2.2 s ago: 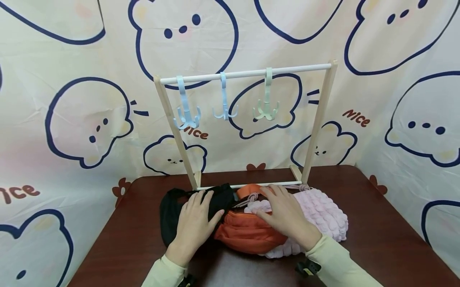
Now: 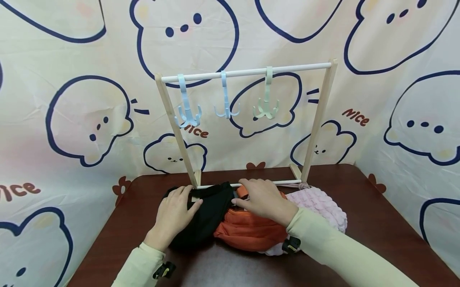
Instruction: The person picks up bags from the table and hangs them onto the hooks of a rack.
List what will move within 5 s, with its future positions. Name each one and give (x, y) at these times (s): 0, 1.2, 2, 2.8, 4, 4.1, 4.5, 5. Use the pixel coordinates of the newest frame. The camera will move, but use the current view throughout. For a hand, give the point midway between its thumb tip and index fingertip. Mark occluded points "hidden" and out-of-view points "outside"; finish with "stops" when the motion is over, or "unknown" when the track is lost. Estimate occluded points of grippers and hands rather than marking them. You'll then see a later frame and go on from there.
left hand: (191, 193) (184, 193) (180, 191) (173, 191) (170, 189) (170, 188) (167, 189) (171, 189)
right hand: (231, 191) (227, 189) (224, 186) (224, 185) (221, 183) (221, 185) (220, 187) (217, 187)

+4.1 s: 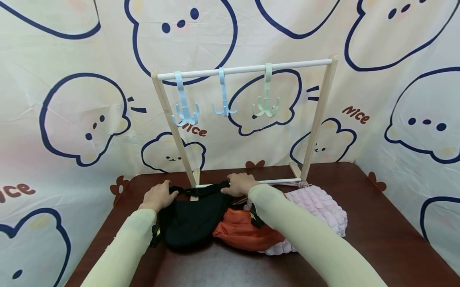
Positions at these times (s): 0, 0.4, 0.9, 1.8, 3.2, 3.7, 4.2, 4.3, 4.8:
black shoulder bag: (193, 221) (193, 221) (193, 222) (189, 228) (186, 232) stops
left hand: (168, 188) (165, 189) (169, 188) (166, 193) (157, 190) (158, 188) (156, 183) stops

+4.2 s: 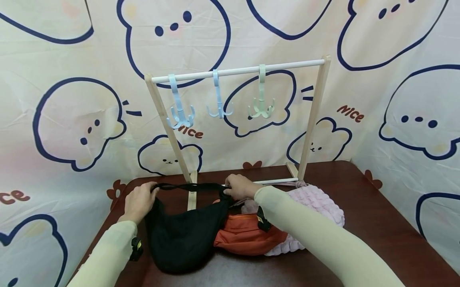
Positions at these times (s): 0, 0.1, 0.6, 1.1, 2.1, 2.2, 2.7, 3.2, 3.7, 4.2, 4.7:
black shoulder bag: (183, 237) (183, 237) (183, 237) (182, 237) (182, 237) (182, 237) (182, 235) (182, 234) (184, 233) (184, 232) (186, 228)
left hand: (153, 187) (153, 186) (152, 185) (151, 183) (148, 181) (148, 180) (148, 179) (147, 177) (148, 177) (148, 175) (148, 172)

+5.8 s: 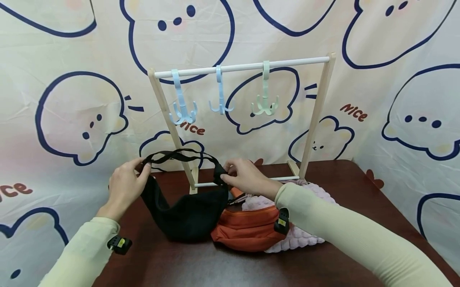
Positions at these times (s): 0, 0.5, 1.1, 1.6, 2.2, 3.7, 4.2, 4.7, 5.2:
black shoulder bag: (190, 215) (191, 212) (192, 210) (194, 206) (197, 199) (200, 196) (199, 193) (200, 191) (199, 189)
left hand: (145, 162) (144, 161) (143, 161) (144, 160) (145, 156) (148, 150) (147, 148) (147, 146) (146, 143)
right hand: (217, 177) (218, 172) (220, 168) (223, 164) (225, 158) (228, 148) (227, 145) (228, 141) (228, 138)

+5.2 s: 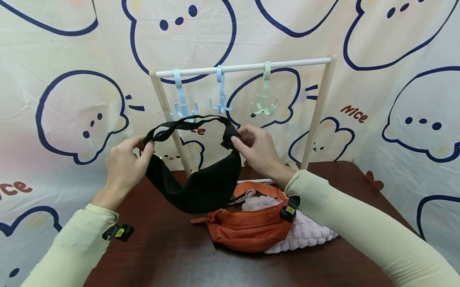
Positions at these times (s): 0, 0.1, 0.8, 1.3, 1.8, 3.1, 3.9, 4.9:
left hand: (147, 143) (147, 142) (148, 137) (150, 135) (153, 133) (164, 136) (165, 141) (169, 151)
right hand: (229, 138) (228, 137) (226, 132) (222, 130) (222, 127) (218, 131) (218, 136) (218, 142)

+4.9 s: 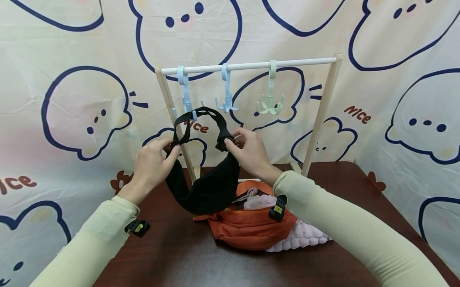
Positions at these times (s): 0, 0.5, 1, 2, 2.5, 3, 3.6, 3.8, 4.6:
black shoulder bag: (206, 190) (205, 192) (204, 193) (201, 196) (199, 197) stops
right hand: (222, 140) (221, 143) (221, 145) (220, 156) (217, 158) (217, 159) (215, 161) stops

